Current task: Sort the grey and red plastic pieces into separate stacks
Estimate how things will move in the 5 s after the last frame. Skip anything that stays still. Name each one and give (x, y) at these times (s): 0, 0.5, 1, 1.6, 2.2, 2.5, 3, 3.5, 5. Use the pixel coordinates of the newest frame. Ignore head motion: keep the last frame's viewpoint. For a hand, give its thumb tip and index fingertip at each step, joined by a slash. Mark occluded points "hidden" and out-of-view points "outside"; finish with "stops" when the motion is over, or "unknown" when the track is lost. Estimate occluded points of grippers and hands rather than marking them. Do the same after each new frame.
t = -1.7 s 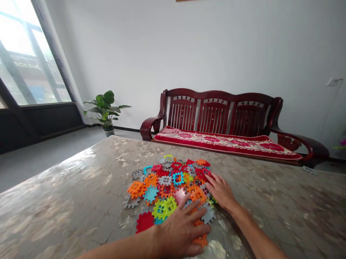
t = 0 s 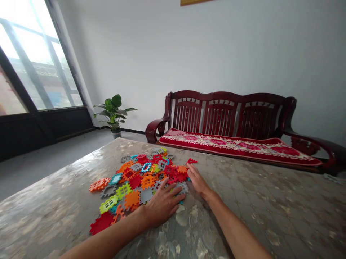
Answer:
pile of colorful plastic pieces: (142, 183) (139, 183) (138, 184) (131, 186) (129, 187) (129, 187) (128, 186) (126, 185) (134, 178)
left hand: (182, 208)/(187, 198) (212, 183)/(208, 170) (198, 170)/(191, 162) (189, 168)/(183, 163) (191, 188)/(189, 177) (197, 200)/(196, 184) (195, 176)/(189, 165) (187, 166)/(184, 160) (150, 208)/(154, 186)
right hand: (189, 170)/(187, 164) (225, 179)/(219, 176) (222, 180)/(217, 179) (221, 183)/(216, 181) (220, 183)/(216, 181) (220, 184)/(216, 181) stops

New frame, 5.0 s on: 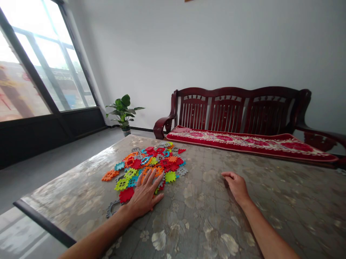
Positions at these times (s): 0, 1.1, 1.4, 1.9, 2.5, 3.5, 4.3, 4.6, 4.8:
left hand: (162, 194)/(164, 176) (137, 193)/(134, 180) (139, 184)/(134, 174) (176, 184)/(178, 170) (202, 186)/(202, 187) (202, 176)/(201, 170) (204, 180)/(205, 184) stops

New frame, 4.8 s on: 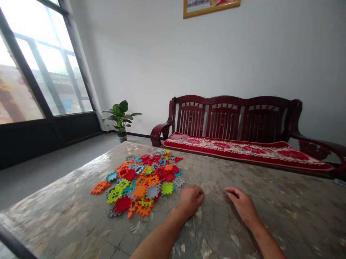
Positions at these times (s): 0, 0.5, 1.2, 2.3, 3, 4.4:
left hand: (201, 196)/(203, 198) (202, 196)/(204, 199) (203, 194)/(201, 201) (202, 197)/(204, 199) (201, 196)/(205, 197) (164, 170)/(160, 164)
right hand: (228, 192)/(225, 191) (229, 196)/(224, 195) (225, 193)/(224, 199) (225, 195)/(222, 196) stops

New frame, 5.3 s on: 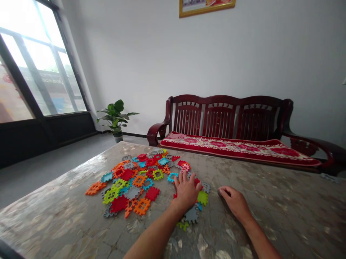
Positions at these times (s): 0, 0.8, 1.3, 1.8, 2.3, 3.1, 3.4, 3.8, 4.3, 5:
pile of colorful plastic pieces: (149, 183) (159, 186) (167, 189) (165, 189) (167, 190) (169, 189) (172, 189) (184, 191) (184, 189) (196, 195)
left hand: (200, 184)/(195, 174) (182, 172)/(177, 167) (204, 179)/(199, 174) (159, 176)/(156, 173) (176, 181)/(173, 176) (137, 177)/(133, 172) (156, 180)/(153, 173) (176, 180)/(176, 173) (163, 183)/(164, 175) (199, 195)/(198, 184)
right hand: (220, 189)/(218, 192) (222, 188)/(219, 190) (232, 184)/(229, 185) (233, 184)/(230, 185) (231, 185)/(228, 186) (230, 185)/(227, 186) (230, 185)/(227, 185) (232, 185)/(228, 186) (219, 188)/(217, 179) (219, 188)/(214, 185)

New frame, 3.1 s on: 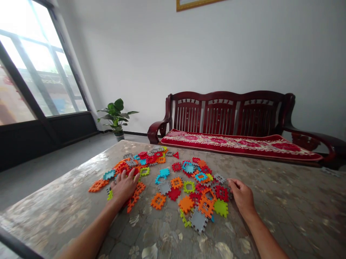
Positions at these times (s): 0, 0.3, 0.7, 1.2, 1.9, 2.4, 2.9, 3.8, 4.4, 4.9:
pile of colorful plastic pieces: (170, 186) (173, 186) (184, 187) (184, 185) (195, 191) (198, 192) (197, 188) (197, 191) (201, 194) (197, 192)
left hand: (138, 174)/(134, 169) (157, 176)/(154, 170) (176, 176)/(176, 170) (163, 180)/(164, 172) (199, 190)/(198, 180) (204, 159)/(201, 154) (206, 163)/(203, 158) (221, 245)/(230, 208) (204, 203)/(208, 190) (191, 235)/(196, 213)
right hand: (230, 180)/(227, 181) (230, 180)/(227, 181) (231, 180)/(228, 181) (219, 184)/(217, 175) (219, 183)/(214, 180) (228, 179)/(222, 176) (220, 181)/(216, 175) (229, 176)/(222, 175) (234, 178)/(229, 175) (229, 178)/(224, 178)

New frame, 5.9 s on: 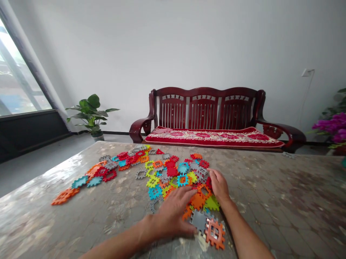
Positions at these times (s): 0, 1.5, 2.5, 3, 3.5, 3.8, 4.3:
pile of colorful plastic pieces: (182, 185) (182, 179) (177, 180) stops
left hand: (195, 230)/(197, 191) (190, 182)/(196, 163) (192, 218)/(195, 185) (193, 210)/(196, 185) (177, 175)/(186, 165) (169, 182)/(173, 174) (161, 209)/(165, 194)
right hand: (212, 171)/(206, 170) (193, 158)/(190, 160) (199, 182)/(201, 179) (198, 180)/(200, 176) (185, 166)/(186, 162) (193, 171)/(192, 166) (215, 218)/(211, 206)

